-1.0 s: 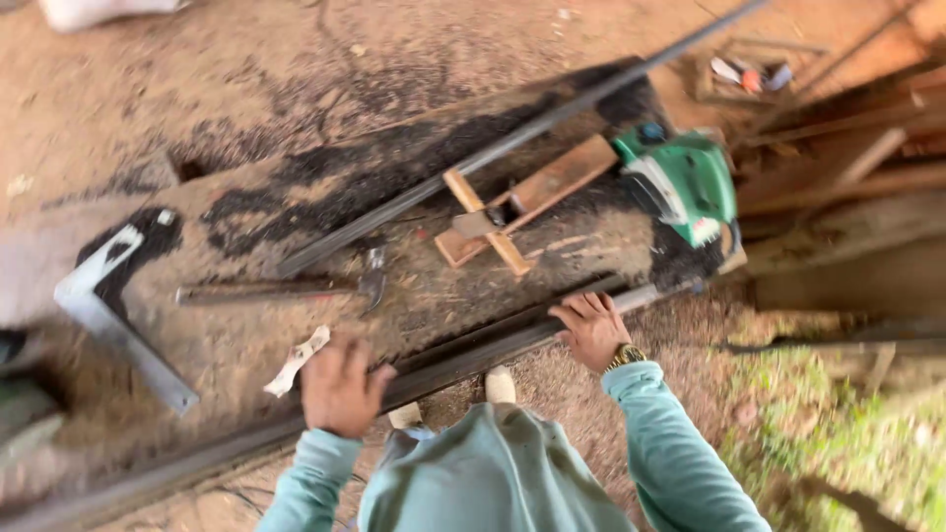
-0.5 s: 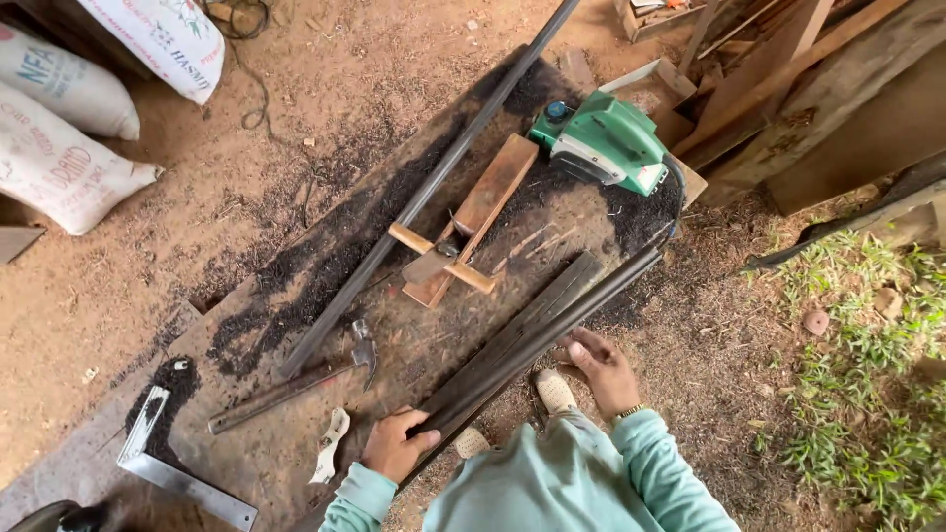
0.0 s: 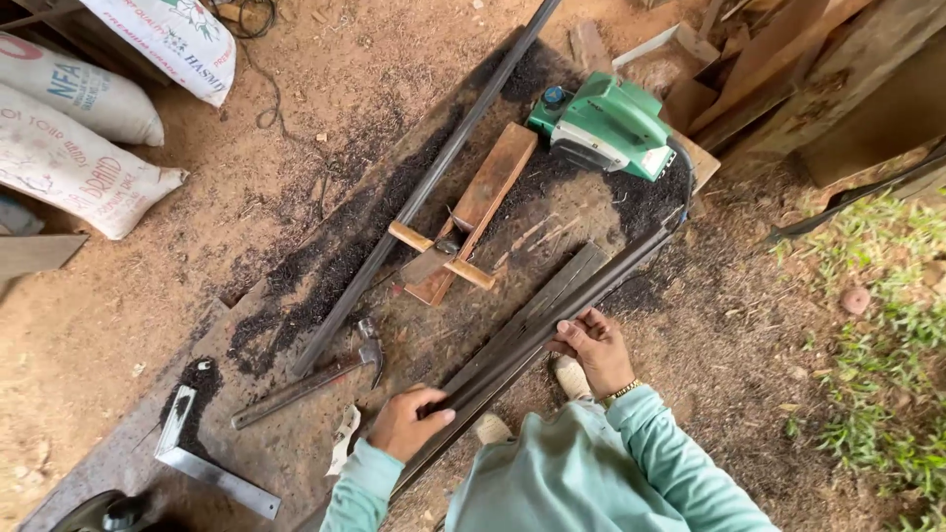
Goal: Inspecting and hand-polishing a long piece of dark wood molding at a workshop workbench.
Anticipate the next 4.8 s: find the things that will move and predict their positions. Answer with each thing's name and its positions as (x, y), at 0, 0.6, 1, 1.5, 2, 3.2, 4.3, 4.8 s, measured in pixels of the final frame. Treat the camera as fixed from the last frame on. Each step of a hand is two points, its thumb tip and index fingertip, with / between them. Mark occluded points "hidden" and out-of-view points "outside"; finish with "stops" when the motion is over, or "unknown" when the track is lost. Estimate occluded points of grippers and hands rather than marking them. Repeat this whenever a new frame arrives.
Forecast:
long dark wood molding: (491, 384) (529, 387) (508, 394) (529, 383) (506, 390) (526, 368) (554, 360) (568, 355)
left hand: (449, 413)/(444, 397) (500, 416)/(492, 405) (481, 422)/(476, 412) (500, 422)/(487, 408) (495, 413)/(482, 395) (510, 391)/(497, 375) unknown
right hand: (567, 324)/(571, 322) (645, 397)/(649, 387) outside (671, 521)/(673, 519) (694, 499)/(697, 503) (691, 505)/(693, 509) (566, 378)/(562, 352) (557, 368)/(560, 359)

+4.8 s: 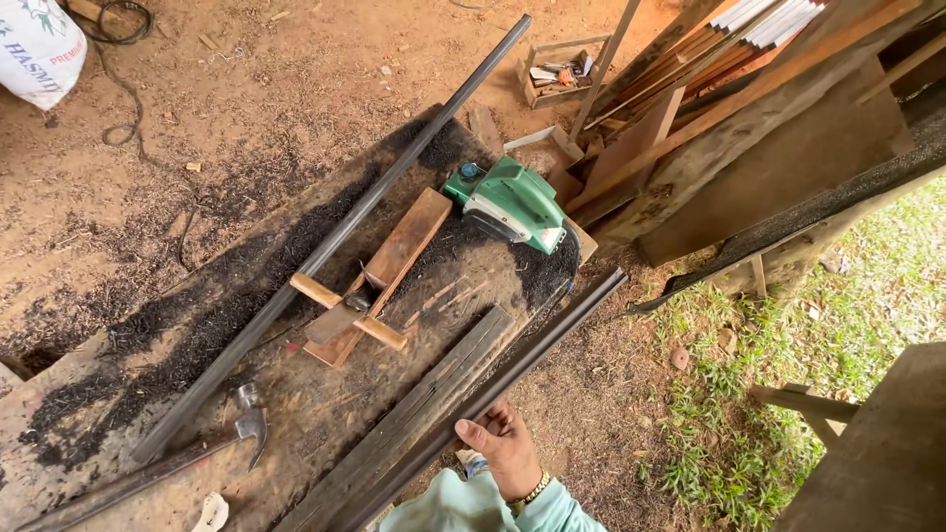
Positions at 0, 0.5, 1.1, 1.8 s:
long dark wood molding: (473, 409) (479, 415) (465, 439) (472, 432)
right hand: (463, 425)/(464, 415) (466, 440)/(460, 422) (470, 455)/(462, 429) (480, 437)/(464, 414)

